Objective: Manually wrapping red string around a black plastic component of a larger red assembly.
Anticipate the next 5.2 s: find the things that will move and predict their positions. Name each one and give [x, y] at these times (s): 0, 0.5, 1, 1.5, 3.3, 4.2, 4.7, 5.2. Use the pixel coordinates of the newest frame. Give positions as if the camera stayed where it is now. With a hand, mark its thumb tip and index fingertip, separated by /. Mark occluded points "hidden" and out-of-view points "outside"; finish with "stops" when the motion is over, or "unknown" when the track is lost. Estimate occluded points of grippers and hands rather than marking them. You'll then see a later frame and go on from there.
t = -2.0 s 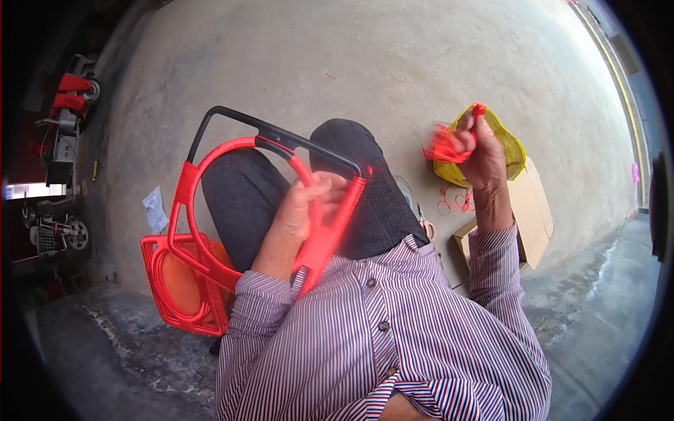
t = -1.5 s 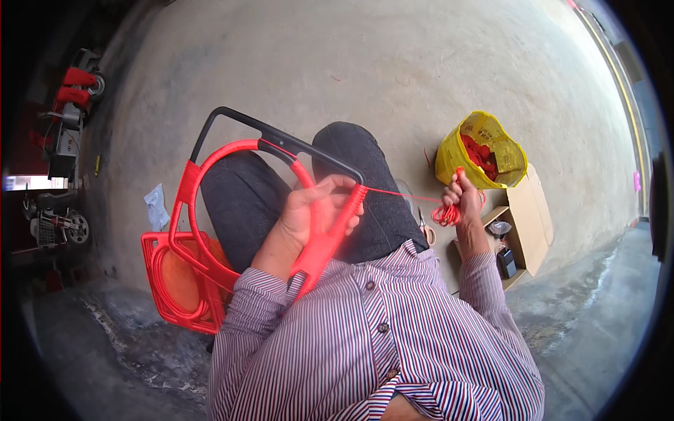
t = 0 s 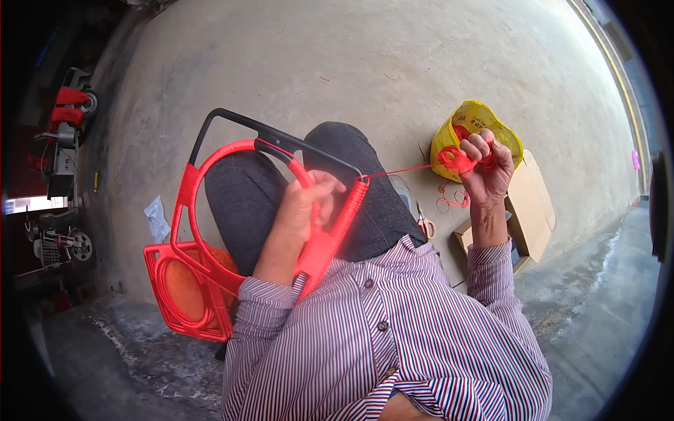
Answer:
red and black plastic frame: [272, 202] [270, 204] [265, 205] [259, 210] [344, 137] [342, 135] [342, 135] [348, 140]
bundle of red string: [465, 157] [396, 189] [383, 193] [390, 204] [439, 178] [375, 168] [370, 157] [471, 201]
left hand: [330, 182]/[330, 182] [324, 177]/[328, 182] [312, 167]/[323, 183] [299, 158]/[310, 174] [352, 129]/[351, 142] [329, 129]/[336, 145] [353, 135]/[359, 154] [359, 149]/[356, 152]
right hand: [490, 140]/[485, 142] [376, 177]/[378, 174] [356, 168]/[353, 178] [368, 186]/[371, 192] [447, 163]/[434, 166] [391, 166]/[391, 163] [385, 164]/[378, 145] [469, 206]/[469, 214]

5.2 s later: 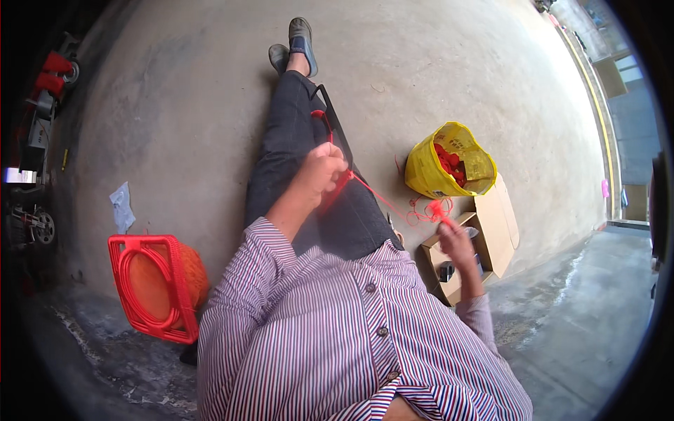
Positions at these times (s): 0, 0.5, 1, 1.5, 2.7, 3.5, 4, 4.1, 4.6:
bundle of red string: [444, 218] [370, 215] [337, 161] [491, 209] [364, 167] [484, 199] [387, 220] [380, 210] [331, 160]
left hand: [344, 157]/[340, 161] [373, 213]/[377, 206] [323, 158]/[330, 146] [357, 184]/[355, 174] [338, 146]/[341, 152] [343, 138]/[346, 161] [374, 210]/[372, 208] [364, 196]/[366, 194] [334, 149]/[345, 146]
right hand: [443, 222]/[442, 229] [382, 201]/[359, 211] [346, 168]/[347, 157] [507, 184]/[509, 187] [375, 167]/[372, 160] [481, 191]/[475, 198] [399, 197]/[389, 212] [383, 192]/[378, 213] [387, 165]/[363, 179]

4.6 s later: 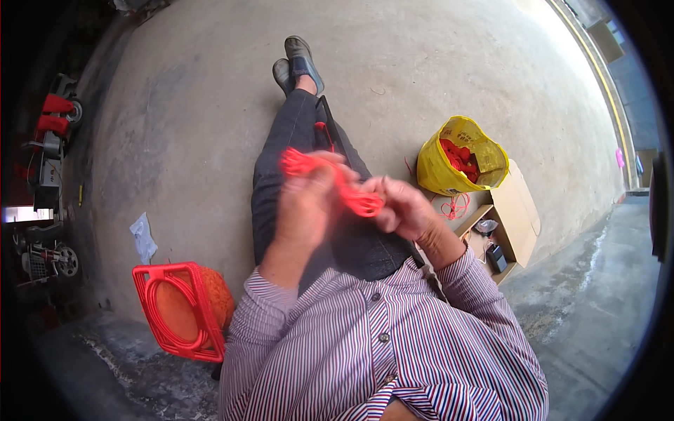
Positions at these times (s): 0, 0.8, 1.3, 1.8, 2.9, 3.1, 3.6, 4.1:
red and black plastic frame: [332, 145] [338, 161] [339, 157] [336, 154] [337, 160] stops
bundle of red string: [332, 179] [428, 220] [467, 288] [341, 170] [388, 216] [375, 205] [342, 189] [353, 203]
left hand: [331, 169]/[343, 163] [360, 194]/[355, 187] [356, 178]/[348, 167] [331, 159]/[333, 169] [383, 219]/[379, 208] [360, 202]/[363, 188] [370, 201]/[366, 189] [362, 200]/[364, 197]
right hand: [389, 176]/[367, 192] [455, 200]/[444, 205] [455, 320]/[442, 294] [356, 177]/[355, 164] [409, 203]/[397, 204] [384, 192]/[372, 206] [381, 197]/[373, 215] [382, 212]/[376, 227]

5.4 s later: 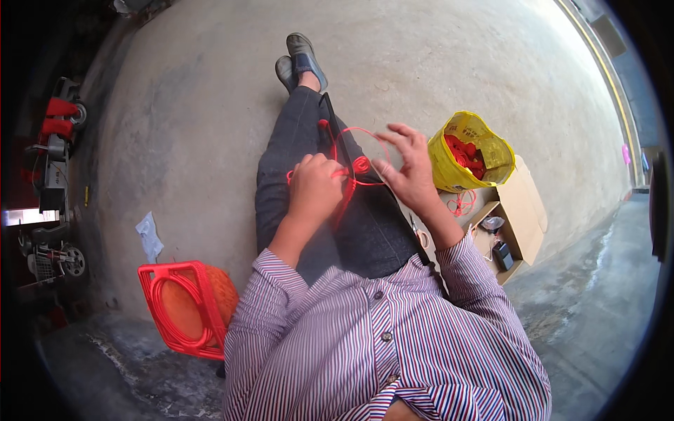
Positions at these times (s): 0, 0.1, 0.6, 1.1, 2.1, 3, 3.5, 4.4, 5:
red and black plastic frame: [339, 156] [339, 156] [342, 162] [346, 168] [342, 164] [342, 167] [342, 168] [344, 161] [351, 171]
bundle of red string: [337, 172] [340, 172] [516, 191] [412, 196] [352, 190] [384, 179] [456, 203] [335, 174] [507, 190]
left hand: [338, 175]/[338, 170] [343, 174]/[343, 169] [365, 197]/[364, 191] [371, 208]/[369, 202] [342, 175]/[344, 184] [356, 180]/[355, 187] [349, 179]/[352, 189] [343, 192]/[343, 184] [375, 224]/[373, 215]
right hand: [376, 163]/[383, 135] [366, 173]/[367, 147] [525, 166]/[521, 168] [399, 197]/[398, 190] [364, 195]/[365, 179] [385, 185]/[379, 190] [447, 202]/[442, 206] [372, 189]/[370, 172] [509, 168]/[496, 167]

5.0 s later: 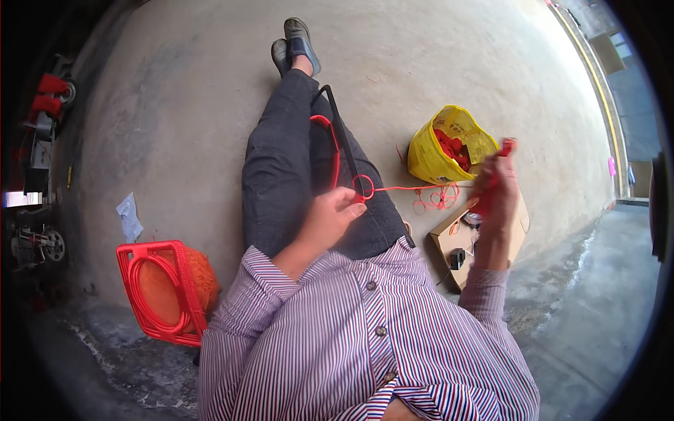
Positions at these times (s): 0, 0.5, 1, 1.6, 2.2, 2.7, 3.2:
bundle of red string: [495, 179] [379, 239] [360, 178] [494, 159] [398, 181] [362, 174] [344, 165]
left hand: [362, 206]/[359, 199] [361, 202]/[356, 189] [331, 168]/[335, 174] [340, 167]/[343, 176] [340, 167]/[344, 183] [372, 175]/[369, 170] [343, 188]/[343, 185]
right hand: [497, 158]/[484, 156] [381, 236]/[382, 238] [369, 186]/[366, 175] [506, 143]/[489, 148] [390, 185]/[387, 192] [364, 191]/[366, 174] [361, 192]/[361, 178]

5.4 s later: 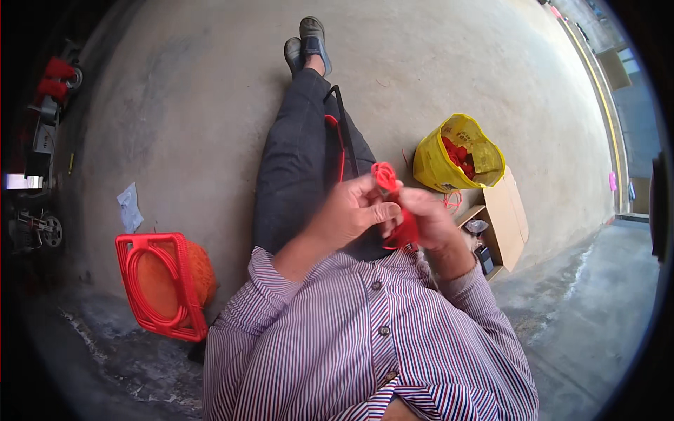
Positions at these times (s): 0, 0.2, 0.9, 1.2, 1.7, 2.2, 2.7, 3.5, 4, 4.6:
red and black plastic frame: [345, 151] [345, 151] [348, 155] [351, 158] [344, 155] [345, 155] [344, 156] [344, 151] [346, 157] [357, 162]
bundle of red string: [395, 203] [334, 154] [433, 176] [461, 244] [363, 199] [434, 165] [448, 169] [367, 183] [346, 193] [403, 208]
left hand: [384, 191]/[384, 185] [323, 160]/[324, 151] [370, 212]/[367, 207] [375, 215]/[365, 202] [344, 181]/[348, 185] [347, 175]/[352, 186] [352, 180]/[353, 191] [370, 181]/[366, 173] [346, 196]/[346, 190] [379, 223]/[372, 223]
right hand: [423, 176]/[406, 198] [406, 161]/[385, 171] [441, 166]/[428, 164] [485, 241]/[464, 226] [375, 200]/[375, 192] [446, 164]/[432, 164] [443, 170]/[428, 169] [381, 194]/[386, 186] [367, 202]/[368, 190] [410, 193]/[405, 196]

